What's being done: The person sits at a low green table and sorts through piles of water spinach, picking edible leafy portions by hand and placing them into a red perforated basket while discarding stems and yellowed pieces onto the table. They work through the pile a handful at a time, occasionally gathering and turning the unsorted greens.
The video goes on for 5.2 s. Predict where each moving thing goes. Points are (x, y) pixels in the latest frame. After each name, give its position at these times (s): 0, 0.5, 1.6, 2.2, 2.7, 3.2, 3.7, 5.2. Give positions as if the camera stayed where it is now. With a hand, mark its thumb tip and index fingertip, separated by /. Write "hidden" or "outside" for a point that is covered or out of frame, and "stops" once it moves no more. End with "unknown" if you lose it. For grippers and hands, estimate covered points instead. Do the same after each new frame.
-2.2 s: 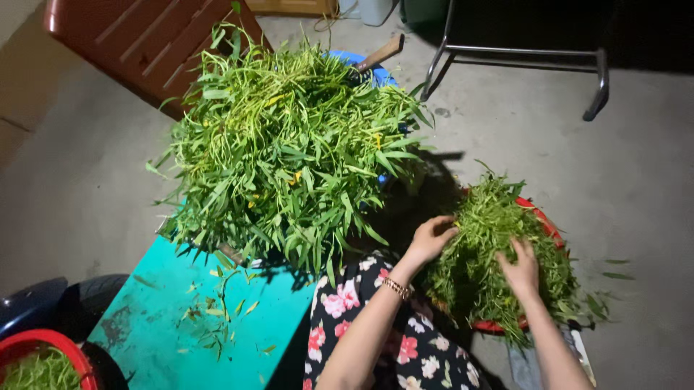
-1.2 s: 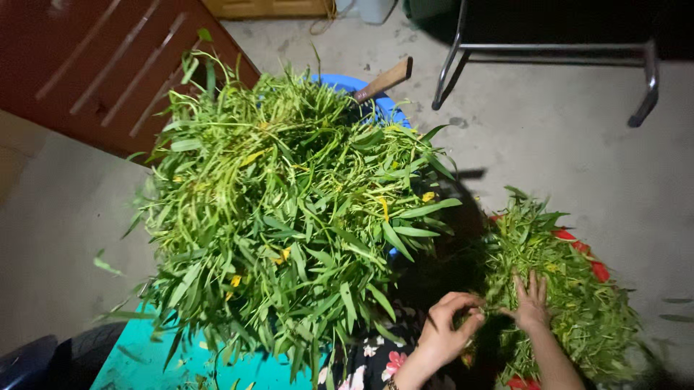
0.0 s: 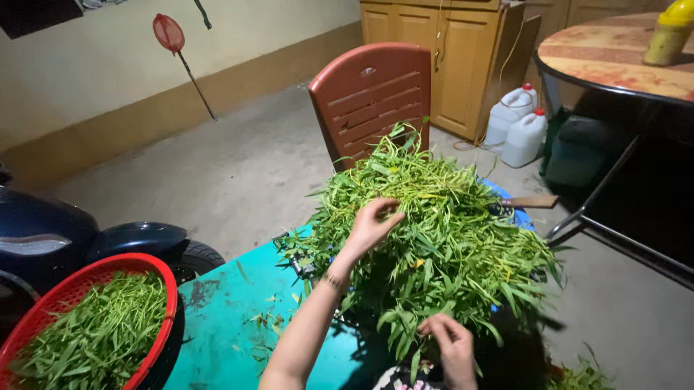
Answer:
bunch of water spinach: hidden (409, 189) (297, 144) (247, 283) (274, 318) (274, 318) (271, 310) (240, 317)
left hand: (405, 216)/(400, 201) (454, 217)/(425, 162) (260, 91)/(274, 90) (231, 234)/(218, 223) (236, 303)/(229, 295) (250, 360)/(223, 348) (299, 363)/(277, 350) (278, 375)/(278, 369)
right hand: (432, 323)/(426, 331) (404, 339)/(395, 341) (396, 324)/(383, 327) (366, 326)/(361, 332) (392, 331)/(385, 335) (393, 339)/(390, 342) (282, 341)/(288, 304) (349, 359)/(346, 356)

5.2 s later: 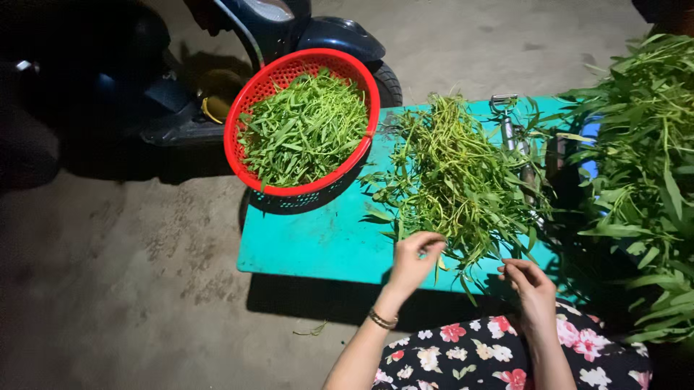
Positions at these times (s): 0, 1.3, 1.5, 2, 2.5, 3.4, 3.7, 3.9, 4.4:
leafy water spinach sprigs: hidden (461, 224) (468, 234) (463, 236) (460, 243) (476, 269) (471, 269) (466, 265) (479, 264)
left hand: (444, 245)/(446, 240) (434, 229)/(430, 224) (440, 234)/(436, 229) (433, 235)/(430, 231) (423, 235)/(420, 232) (475, 258)/(474, 254) (450, 246)/(450, 247) (469, 274)/(460, 263) (389, 231)/(387, 229)
right hand: (510, 267)/(506, 262) (535, 261)/(532, 254) (502, 246)/(499, 238) (494, 236)/(489, 228) (498, 234)/(492, 231) (503, 240)/(496, 234) (512, 234)/(507, 230) (503, 236)/(498, 230) (545, 242)/(540, 240)

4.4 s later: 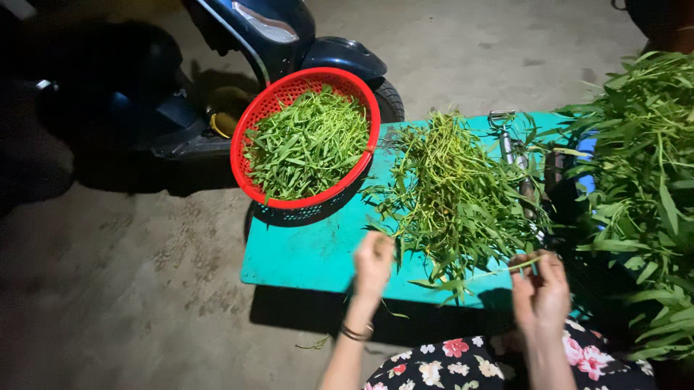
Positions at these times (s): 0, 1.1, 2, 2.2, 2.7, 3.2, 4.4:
leafy water spinach sprigs: (483, 276) (482, 316) (446, 297) (461, 293) (477, 304) (474, 300) (312, 122)
left hand: (391, 242)/(389, 241) (395, 221)/(390, 216) (448, 316)/(440, 308) (414, 263)/(416, 258) (392, 243)/(373, 226) (452, 265)/(449, 260) (328, 135)/(315, 114)
right hand: (549, 255)/(544, 253) (485, 265)/(481, 262) (438, 260)/(432, 262) (445, 262)/(437, 264) (479, 257)/(470, 254) (481, 259)/(465, 254) (472, 262)/(468, 256)

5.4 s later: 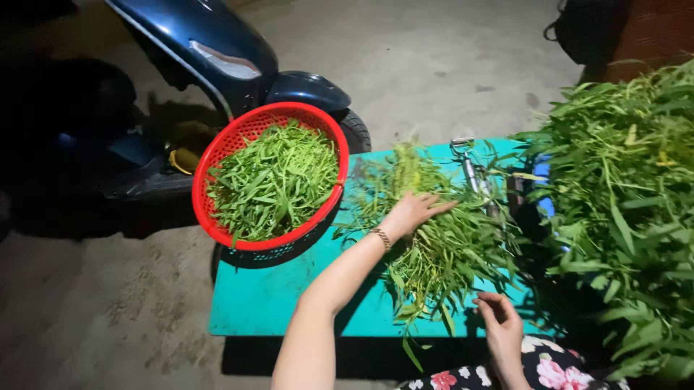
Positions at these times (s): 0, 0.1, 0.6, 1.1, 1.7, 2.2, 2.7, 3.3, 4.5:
bunch of water spinach: (428, 225) (426, 228) (410, 218) (403, 220) stops
handful of leafy water spinach tips: hidden hidden hidden hidden (405, 279) (414, 289) (439, 279) (435, 283) (434, 305)
left hand: (425, 216)/(461, 199) (411, 228)/(440, 201) (403, 223)/(386, 204) (387, 254)/(381, 236) (372, 297)/(367, 284) (373, 286)/(372, 276) (368, 271)/(371, 272) (413, 288)/(411, 281) (369, 277)/(358, 267)
right hand: (481, 301)/(481, 295) (487, 302)/(486, 296) (480, 295)/(479, 289) (475, 285)/(474, 279) (416, 282)/(412, 275) (403, 270)/(398, 269) (428, 262)/(417, 257) (423, 264)/(409, 263) (416, 267)/(414, 268)

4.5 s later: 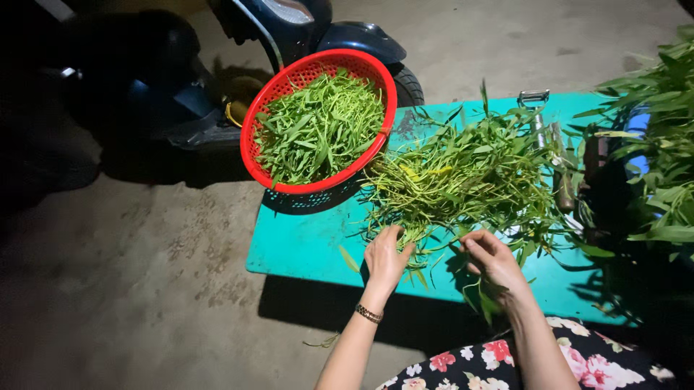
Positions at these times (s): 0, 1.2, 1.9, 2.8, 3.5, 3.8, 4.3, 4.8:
handful of leafy water spinach tips: (483, 284) (484, 289) (494, 292) (477, 286) (498, 278) (509, 284) (484, 279) (484, 280)
left hand: (413, 245)/(401, 233) (430, 247)/(428, 245) (393, 230)/(395, 225) (438, 260)/(432, 255) (411, 238)/(413, 227) (438, 251)/(437, 242) (440, 261)/(438, 249) (434, 261)/(436, 255)
right hand: (467, 241)/(464, 241) (452, 258)/(451, 256) (464, 251)/(463, 250) (449, 266)/(442, 249) (502, 239)/(498, 244) (508, 236)/(507, 237) (466, 253)/(466, 242) (472, 249)/(473, 246)

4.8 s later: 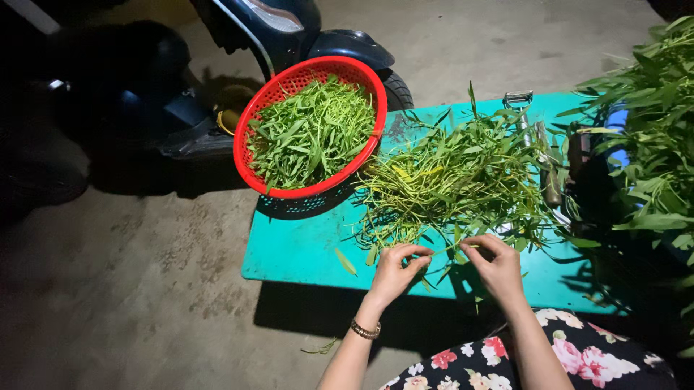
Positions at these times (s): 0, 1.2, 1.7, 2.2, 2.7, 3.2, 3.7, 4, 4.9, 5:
handful of leafy water spinach tips: (477, 276) (509, 277) (504, 269) (496, 283) (485, 290) (487, 282) (489, 286) (492, 285) (486, 291) (488, 290)
left hand: (428, 259)/(429, 254) (343, 234)/(343, 229) (394, 226)/(398, 217) (415, 210)/(420, 209) (428, 228)/(436, 226) (419, 238)/(426, 237) (426, 263)/(438, 240) (479, 260)/(476, 255) (459, 271)/(463, 260) (472, 273)/(478, 265)
right hand: (465, 247)/(465, 243) (529, 230)/(519, 227) (522, 230)/(513, 229) (494, 238)/(498, 237) (469, 249)/(464, 248) (487, 241)/(480, 238) (497, 238)/(488, 233) stops

